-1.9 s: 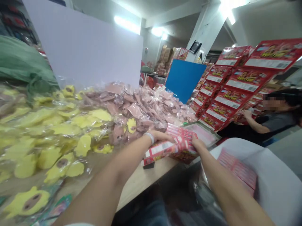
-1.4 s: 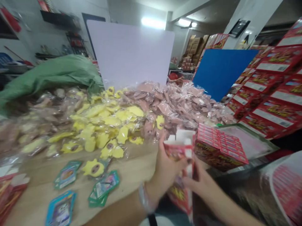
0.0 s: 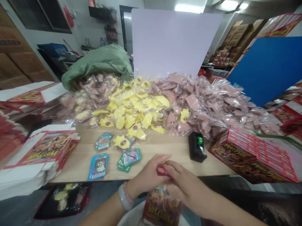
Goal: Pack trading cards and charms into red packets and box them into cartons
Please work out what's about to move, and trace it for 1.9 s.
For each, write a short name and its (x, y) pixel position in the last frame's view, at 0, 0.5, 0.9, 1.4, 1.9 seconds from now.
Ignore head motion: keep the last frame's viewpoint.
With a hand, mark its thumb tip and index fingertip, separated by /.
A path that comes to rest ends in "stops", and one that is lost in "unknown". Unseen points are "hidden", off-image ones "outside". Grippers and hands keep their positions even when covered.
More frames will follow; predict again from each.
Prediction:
red printed packet: (163, 198) (182, 142) (184, 143) (181, 162) (171, 159)
left hand: (170, 180)/(169, 156) (178, 145)/(183, 136) (180, 145)/(185, 140) (162, 151)/(162, 140) (107, 139)/(105, 136)

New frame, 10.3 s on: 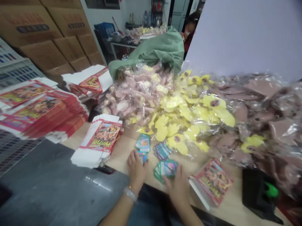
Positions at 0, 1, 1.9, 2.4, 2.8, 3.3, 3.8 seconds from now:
red printed packet: hidden hidden outside outside outside outside (221, 212)
left hand: (144, 159)/(136, 150) (155, 145)/(152, 134) outside/(168, 209) outside/(180, 214) outside/(192, 221) outside (233, 197)/(242, 197)
right hand: (166, 174)/(179, 165) (179, 140)/(177, 137) outside/(188, 214) outside outside outside (278, 206)/(272, 204)

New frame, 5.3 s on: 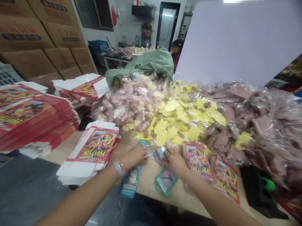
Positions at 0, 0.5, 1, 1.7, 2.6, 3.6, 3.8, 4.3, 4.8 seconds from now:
red printed packet: (197, 160) (197, 160) (197, 160) (176, 165) (196, 144) outside outside outside outside
orange trading card: hidden hidden (170, 145) (237, 168) (264, 121) hidden hidden hidden hidden
right hand: (165, 161)/(165, 153) (163, 163)/(162, 161) (176, 148)/(173, 147) (245, 167)/(235, 165) (285, 122)/(281, 123) unknown

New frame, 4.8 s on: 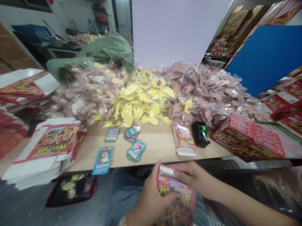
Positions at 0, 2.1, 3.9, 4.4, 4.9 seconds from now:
red printed packet: (176, 198) hidden (160, 125) stops
red and white carton: hidden outside (250, 206) outside outside
left hand: (174, 194)/(159, 161) (32, 80)/(30, 80) (221, 179)/(198, 186) (190, 188)/(182, 187) (178, 213)/(177, 167)

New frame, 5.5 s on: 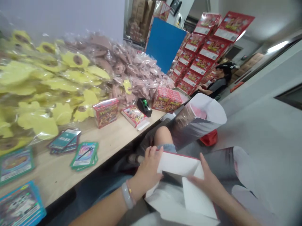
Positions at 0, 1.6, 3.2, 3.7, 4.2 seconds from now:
red and white carton: (179, 188) (180, 166) (170, 162) (167, 164) (172, 163)
left hand: (160, 174)/(163, 149) (156, 147)/(155, 147) (166, 130)/(167, 132) (159, 130)/(160, 134) unknown
right hand: (189, 174)/(203, 156) (197, 162)/(197, 175) (180, 150)/(177, 141) (173, 151)/(181, 137) (175, 149)/(185, 132)

